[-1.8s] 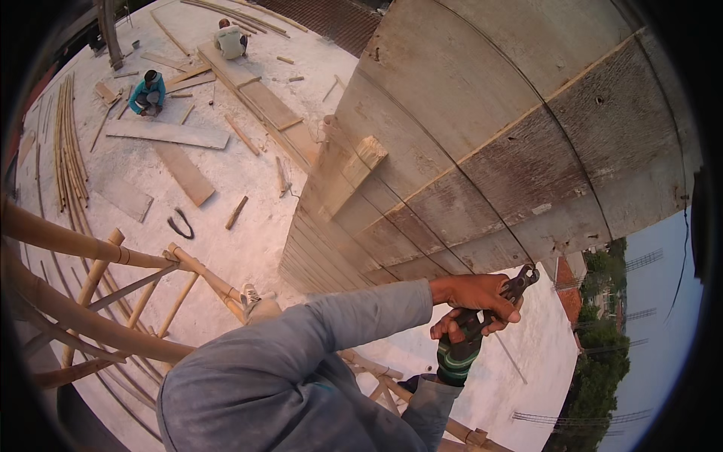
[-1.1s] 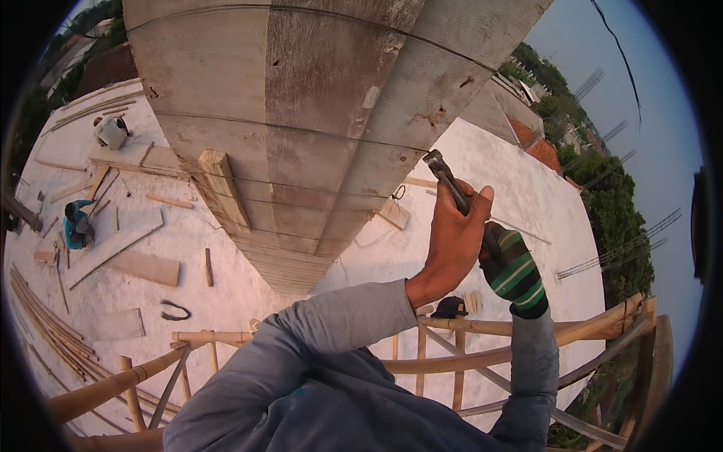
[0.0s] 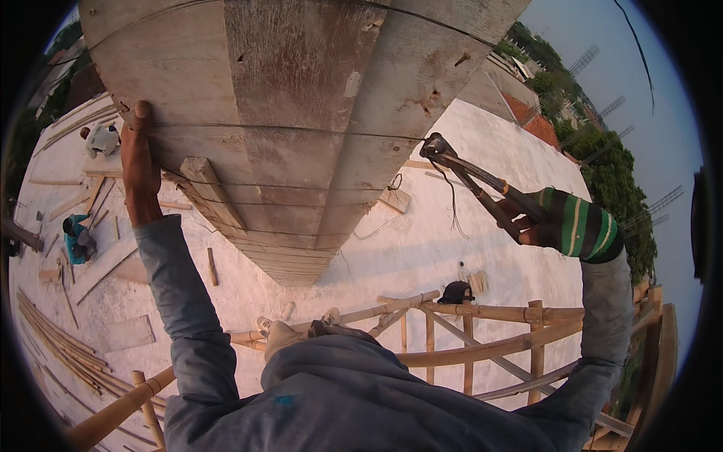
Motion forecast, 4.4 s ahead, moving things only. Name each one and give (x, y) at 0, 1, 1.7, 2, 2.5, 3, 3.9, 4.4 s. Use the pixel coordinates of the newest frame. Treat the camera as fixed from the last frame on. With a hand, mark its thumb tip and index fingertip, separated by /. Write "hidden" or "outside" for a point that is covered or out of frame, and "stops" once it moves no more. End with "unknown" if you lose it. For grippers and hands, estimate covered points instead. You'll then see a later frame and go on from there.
black metal pincers: (469, 175) (472, 164) (453, 168) (458, 168) (448, 169) (425, 185) (377, 187) (425, 187)
thin metal tie wire: (390, 137) (394, 137) (391, 138) (402, 139) (396, 138) (396, 138) (360, 141) (388, 138)
left hand: (137, 104)/(148, 97) (128, 113)/(140, 108) (120, 118)/(130, 109) (118, 115)/(126, 109) (118, 118)/(126, 110) (113, 119)/(122, 112) (119, 117)/(128, 107) (247, 245)/(259, 211)
right hand: (524, 241)/(514, 208) (535, 207)/(519, 164) (509, 215)/(493, 186) (515, 209)/(505, 185) (507, 217)/(497, 182) (456, 249)/(451, 238) (370, 234)/(370, 222) (434, 259)/(430, 256)

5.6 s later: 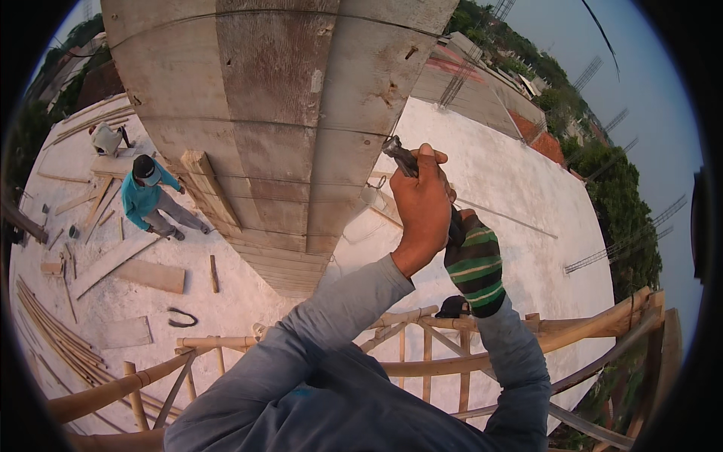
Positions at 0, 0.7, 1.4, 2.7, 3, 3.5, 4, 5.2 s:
black metal pincers: (409, 165) (438, 187) (443, 176) (413, 168) (403, 172) (419, 163) (398, 170) (407, 167)
left hand: (427, 144)/(442, 160) (428, 145)/(457, 154) (430, 133)/(449, 165) (447, 160)/(446, 172) (434, 174)/(438, 174) (442, 132)/(452, 154) (433, 157)/(431, 178) (427, 162)/(439, 165)
right hand: (452, 230)/(455, 220) (459, 248)/(461, 257) (483, 218)/(473, 243) (436, 234)/(437, 222) (396, 220)/(401, 204) (463, 225)/(476, 190) (421, 218)/(432, 212) (442, 232)/(431, 226)

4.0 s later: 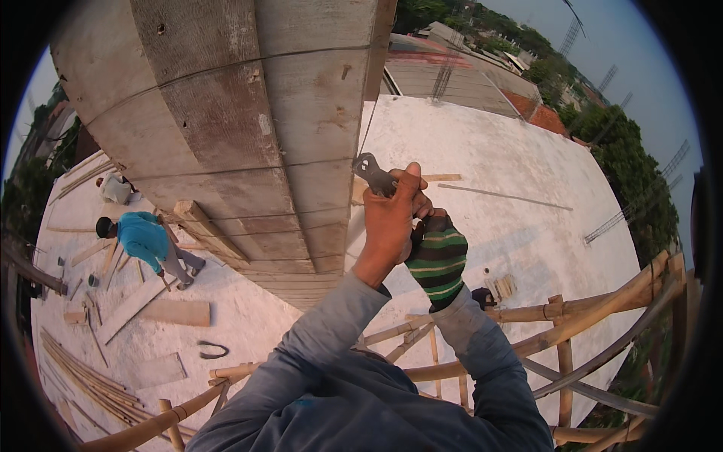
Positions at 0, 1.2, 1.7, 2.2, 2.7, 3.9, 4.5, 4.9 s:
black metal pincers: (384, 183) (391, 179) (401, 174) (421, 188) (395, 170) (402, 177) (383, 188) (390, 231)
thin metal tie wire: (333, 160) (330, 156) (330, 157) (333, 158) (335, 157) (334, 157) (332, 161) (356, 168)
left hand: (414, 165)/(417, 186) (406, 173)/(421, 172) (415, 152)/(432, 141) (402, 143)/(424, 171) (416, 144)/(421, 171) (419, 155)/(426, 170) (404, 178)/(402, 175) (364, 186)/(378, 179)
right hand: (418, 226)/(427, 219) (439, 237)/(428, 233) (462, 228)/(463, 221) (468, 223)/(458, 225) (450, 219)/(469, 181) (465, 241)/(447, 195) (424, 250)/(412, 229) (395, 295)/(394, 247)

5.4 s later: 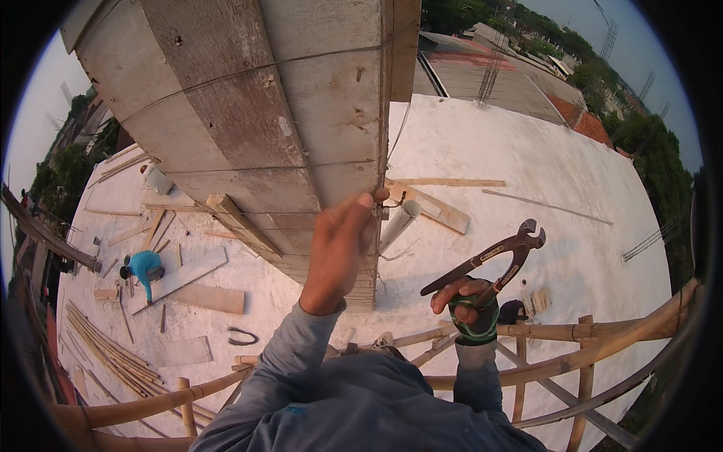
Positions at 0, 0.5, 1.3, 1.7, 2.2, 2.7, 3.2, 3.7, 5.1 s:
black metal pincers: (500, 260) (495, 208) (422, 170) (407, 182) (456, 185) (470, 194) (487, 202) (486, 172) (512, 97)
thin metal tie wire: (378, 192) (372, 188) (369, 188) (371, 188) (412, 169) (425, 166) (442, 155) (245, 126) (125, 170)
left hand: (368, 196)/(385, 197) (374, 199)/(379, 196) (350, 199)/(354, 195) (345, 220)/(351, 208) (288, 176)/(290, 166) (286, 173)/(294, 169) (252, 170)/(226, 157) (179, 180)/(179, 176) (85, 189)/(89, 198)
right hand: (454, 310)/(458, 286) (495, 232)/(496, 220) (387, 180)/(386, 185) (360, 208)/(362, 200) (409, 203)/(404, 185) (423, 203)/(415, 184) (451, 199)/(445, 173) (441, 175)/(437, 160) (503, 115)/(504, 115)

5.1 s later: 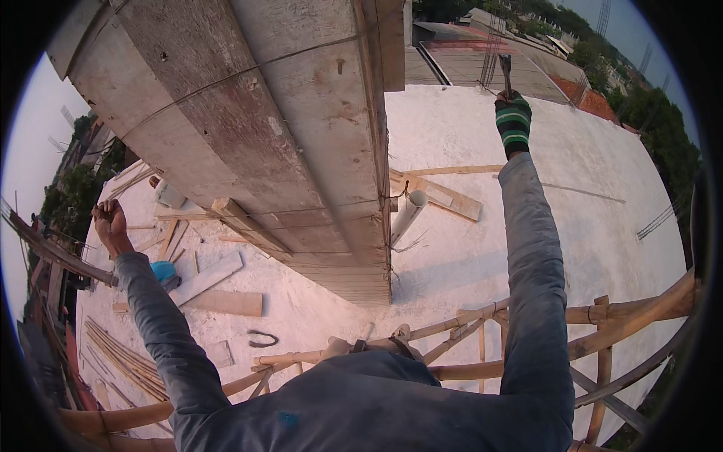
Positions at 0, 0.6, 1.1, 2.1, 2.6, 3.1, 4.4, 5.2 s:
black metal pincers: (507, 77) (510, 58) (550, 106) (444, 157) (452, 162) (462, 155) (448, 140) (435, 160)
thin metal tie wire: (130, 183) (105, 225) (274, 119) (387, 141) (403, 143) (399, 107) (391, 97) (381, 133)
left hand: (95, 206)/(99, 214) (83, 253)/(85, 252) (160, 220)/(165, 215) (373, 173)/(366, 157) (373, 149)/(386, 152) (386, 146)/(387, 147) (360, 155)/(371, 142) (368, 139)/(401, 132)
right hand: (500, 96)/(501, 96) (480, 58)/(484, 57) (518, 96)/(514, 90) (402, 147)/(392, 142) (383, 153)/(390, 148) (396, 165)/(401, 156) (393, 146)/(390, 152) (411, 138)/(398, 150)

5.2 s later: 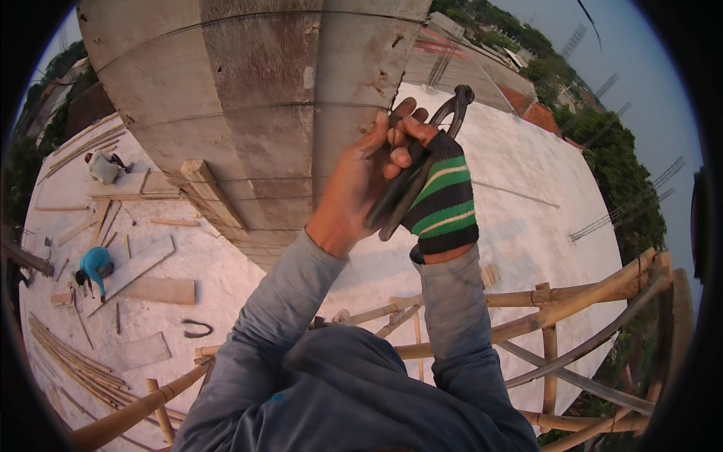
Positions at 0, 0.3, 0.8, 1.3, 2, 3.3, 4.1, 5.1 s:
black metal pincers: (435, 141) (460, 155) (464, 148) (446, 162) (434, 164) (411, 151) (422, 178) (404, 183)
thin metal tie wire: (390, 110) (390, 107) (395, 115) (396, 121) (378, 123) (382, 122) (378, 124) (373, 119)
left hand: (377, 113)/(411, 112) (380, 114)/(406, 109) (392, 124)/(406, 121) (391, 131)/(396, 135) (367, 134)/(374, 136) (393, 152)/(385, 135) (411, 150)/(433, 171) (399, 149)/(409, 171)
right hand: (417, 119)/(401, 128) (449, 158)/(426, 149) (474, 176)/(475, 159) (441, 198)/(430, 167) (419, 192)/(418, 168) (431, 197)/(430, 175) (401, 199)/(403, 200) (381, 19)/(376, 29)

